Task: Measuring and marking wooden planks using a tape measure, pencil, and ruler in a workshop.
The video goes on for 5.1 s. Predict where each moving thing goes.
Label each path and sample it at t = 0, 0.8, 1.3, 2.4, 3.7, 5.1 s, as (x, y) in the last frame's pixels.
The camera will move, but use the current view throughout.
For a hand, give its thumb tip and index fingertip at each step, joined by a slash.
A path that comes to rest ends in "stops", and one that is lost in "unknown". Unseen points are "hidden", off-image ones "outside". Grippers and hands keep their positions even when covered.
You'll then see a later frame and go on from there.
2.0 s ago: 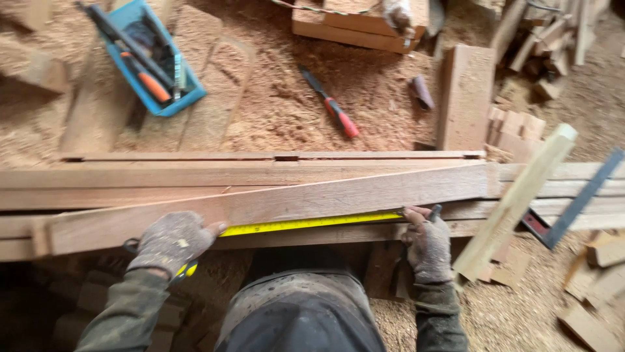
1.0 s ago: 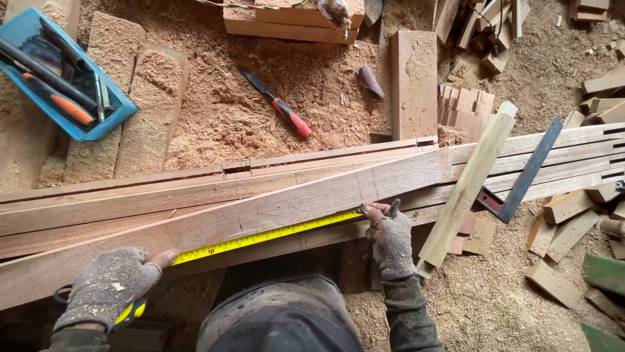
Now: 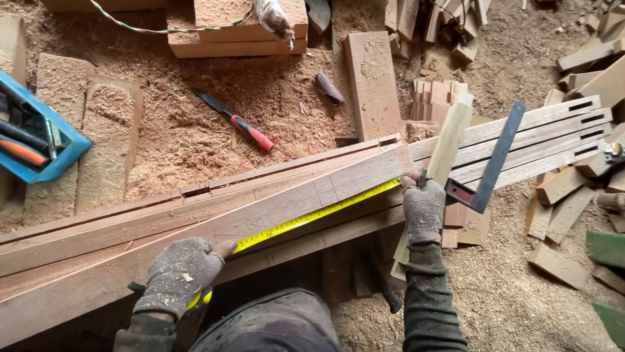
yellow tape measure: (298, 222) (301, 223) (300, 223) (301, 223) (299, 223) (206, 265)
dark pencil: (422, 179) (428, 179) (428, 178) (428, 178) (431, 175) (349, 213)
left hand: (236, 241)/(212, 266) (236, 241)/(217, 260) (237, 242)/(215, 257) (238, 242)/(213, 256) (235, 243)/(214, 252) (130, 288)/(105, 300)
right hand: (404, 177)/(402, 177) (403, 177)/(406, 177) (401, 177)/(404, 178) (403, 178)/(405, 179) (409, 175)/(412, 174) (322, 217)/(326, 217)

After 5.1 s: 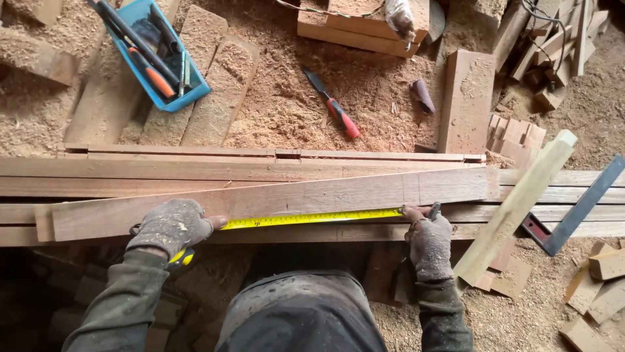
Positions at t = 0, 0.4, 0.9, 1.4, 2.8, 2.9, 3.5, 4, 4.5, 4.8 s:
dark pencil: (434, 211) (432, 216) (364, 213) (357, 204) stops
right hand: (405, 207)/(408, 209) (403, 208)/(406, 207) (339, 214)/(337, 203) (327, 206)/(324, 201) stops

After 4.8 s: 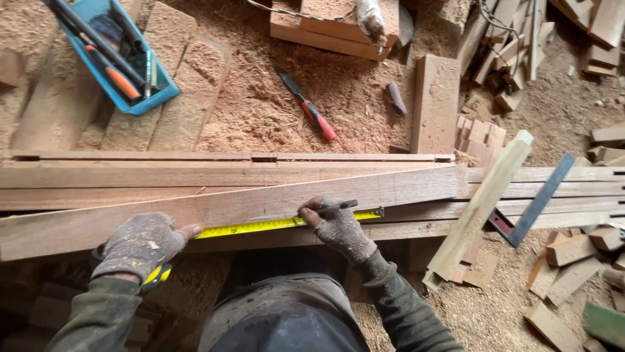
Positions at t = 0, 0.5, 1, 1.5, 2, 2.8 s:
left hand: (199, 225)/(169, 243) (199, 225)/(172, 231) (201, 225)/(172, 233) (199, 225)/(171, 240) (198, 225)/(171, 229) (198, 226)/(171, 230)

